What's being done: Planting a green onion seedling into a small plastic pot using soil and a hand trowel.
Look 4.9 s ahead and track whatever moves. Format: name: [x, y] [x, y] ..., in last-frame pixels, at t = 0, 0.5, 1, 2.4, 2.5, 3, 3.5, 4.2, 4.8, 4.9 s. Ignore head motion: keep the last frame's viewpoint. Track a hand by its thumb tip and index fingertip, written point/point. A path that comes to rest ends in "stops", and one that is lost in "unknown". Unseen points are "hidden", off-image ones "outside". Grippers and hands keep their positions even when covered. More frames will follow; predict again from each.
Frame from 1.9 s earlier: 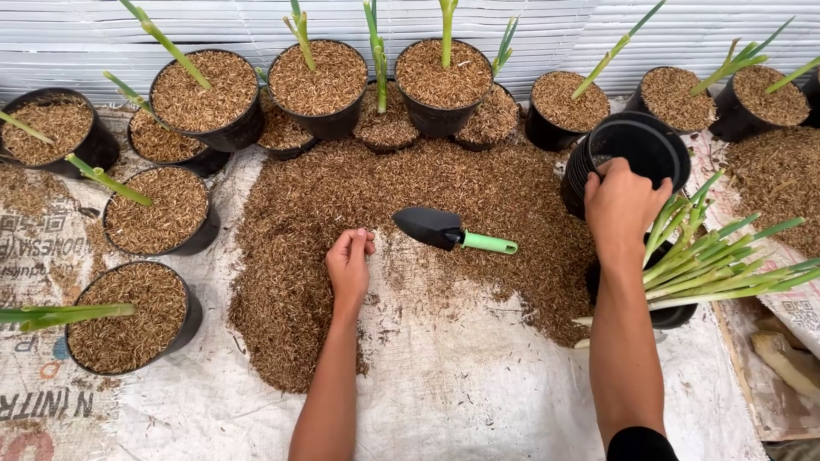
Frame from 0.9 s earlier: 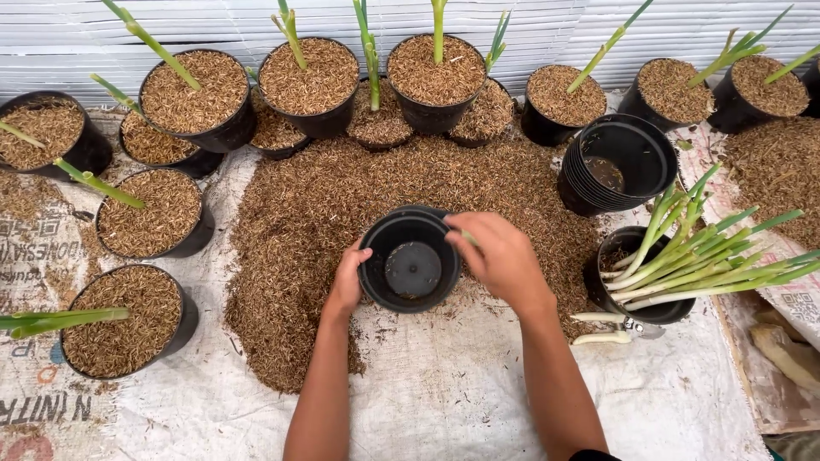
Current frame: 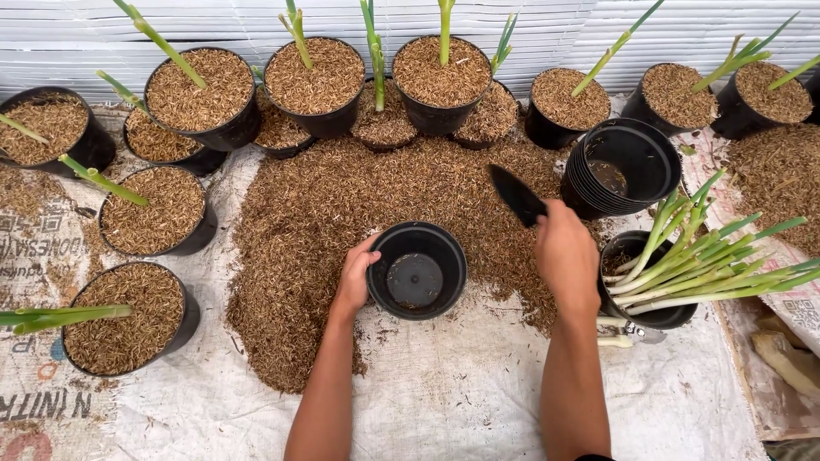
black hand trowel with green handle: [532, 211] [549, 237] [524, 228] [464, 238] [479, 231] [525, 230] [506, 222] [469, 238] [424, 239] [420, 230]
right hand: [546, 219]/[540, 208] [568, 246]/[571, 223] [525, 227]/[530, 221] [480, 239]/[467, 226] [500, 226]/[488, 213] [535, 229]/[532, 222] [503, 215]/[503, 207] [479, 241]/[482, 226] [424, 241]/[425, 249] [423, 230]/[425, 242]

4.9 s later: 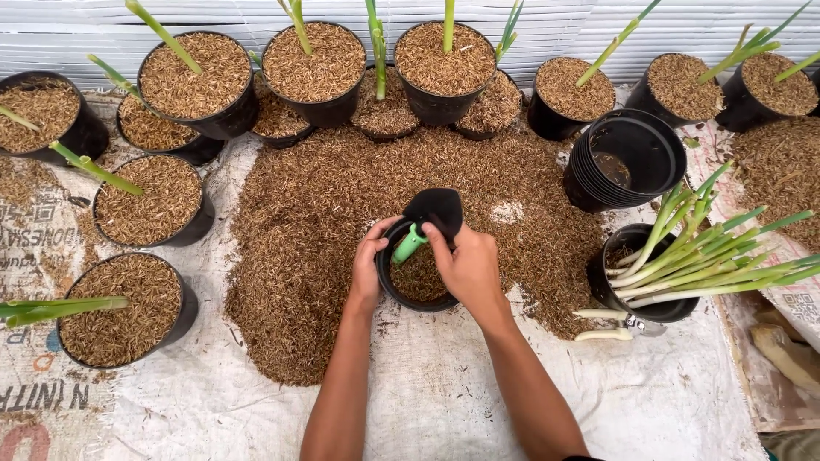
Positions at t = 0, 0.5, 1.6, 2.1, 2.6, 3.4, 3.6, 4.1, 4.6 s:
black hand trowel with green handle: [427, 224] [471, 230] [478, 242] [477, 230] [476, 221] [471, 216] [466, 219] [452, 229] [475, 222]
left hand: [390, 242]/[406, 217] [376, 249]/[392, 224] [389, 259]/[393, 237] [391, 260]/[395, 236] [392, 258]/[395, 234] [390, 256]/[389, 231] stops
right hand: [428, 225]/[430, 237] [470, 232]/[480, 248] [483, 248]/[487, 256] [482, 232]/[486, 247] [482, 224]/[485, 240] [475, 221]/[473, 228] [471, 223]/[468, 223] [459, 237]/[458, 234] [487, 225]/[484, 230]

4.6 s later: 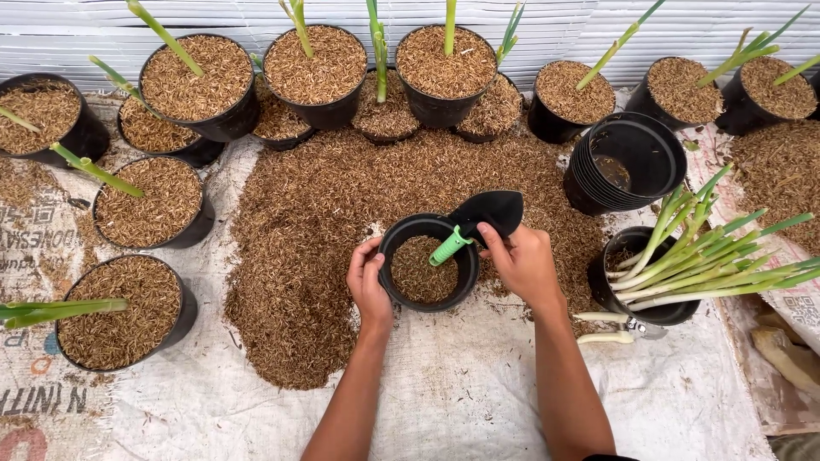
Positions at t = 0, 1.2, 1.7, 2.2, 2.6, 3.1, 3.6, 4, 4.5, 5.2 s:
black hand trowel with green handle: [473, 224] [456, 240] [464, 234] [444, 246] [468, 226] [528, 213] [524, 214] [502, 228] [503, 221] [476, 223]
right hand: [485, 227]/[482, 232] [465, 236]/[462, 235] [476, 230]/[475, 238] [455, 245]/[450, 243] [473, 226]/[470, 218] [537, 218]/[532, 202] [535, 216]/[530, 198] [506, 220]/[497, 208] [514, 210]/[509, 193] [475, 226]/[472, 219]

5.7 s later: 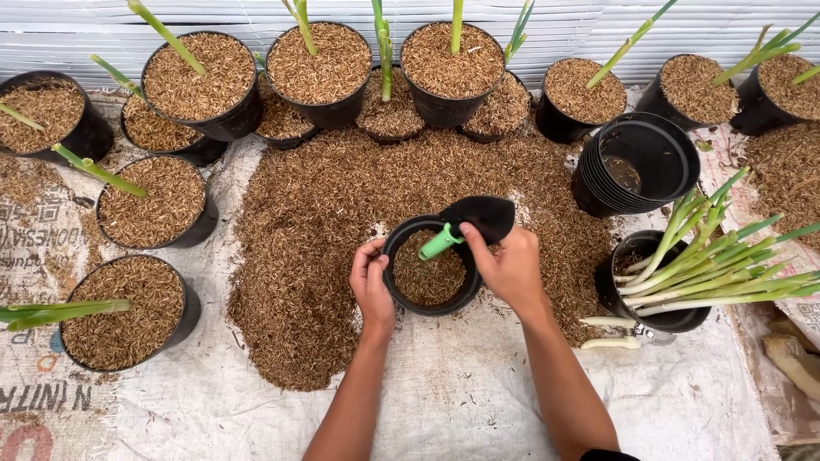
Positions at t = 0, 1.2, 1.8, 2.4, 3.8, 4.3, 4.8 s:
black hand trowel with green handle: [463, 225] [483, 233] [477, 219] [460, 224] [465, 227] [456, 224] [475, 222]
right hand: [457, 221]/[462, 232] [484, 228]/[487, 237] [482, 216]/[488, 232] [466, 226]/[468, 238] [471, 224]/[468, 225] [461, 226]/[460, 225] [481, 216]/[485, 226]

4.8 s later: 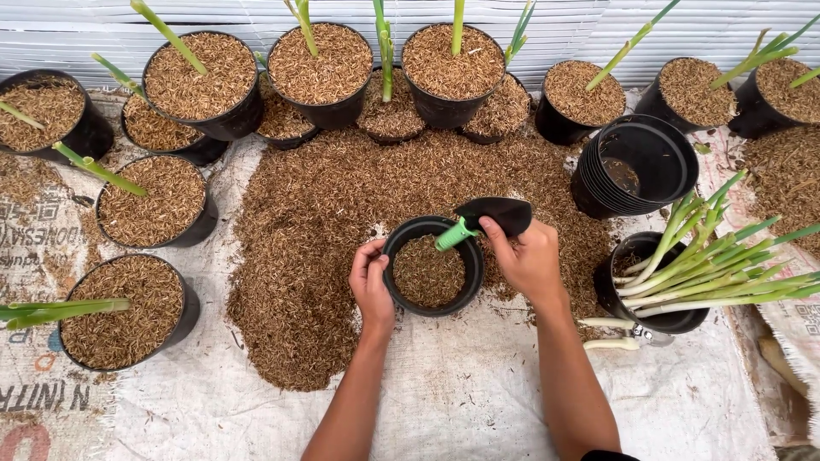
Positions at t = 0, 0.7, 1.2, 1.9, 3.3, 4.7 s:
black hand trowel with green handle: [475, 222] [471, 239] [464, 242] [477, 238] [441, 267] [528, 214]
right hand: [481, 215]/[486, 226] [476, 234]/[473, 237] [468, 238]/[462, 236] [484, 232]/[474, 230] [445, 263]/[443, 260] [539, 213]/[537, 200]

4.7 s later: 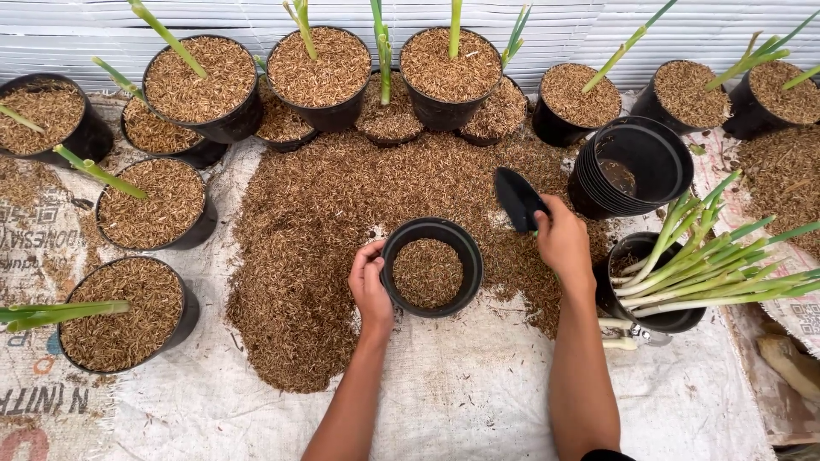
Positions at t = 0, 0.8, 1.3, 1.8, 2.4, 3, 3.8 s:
black hand trowel with green handle: [527, 214] [507, 218] [507, 220] [499, 229] [505, 204] [474, 220] [464, 230]
right hand: [538, 213]/[535, 200] [512, 211]/[504, 196] [504, 211]/[499, 201] [501, 219]/[497, 204] [506, 207]/[493, 208] [476, 216]/[476, 226] [463, 229]/[470, 248]

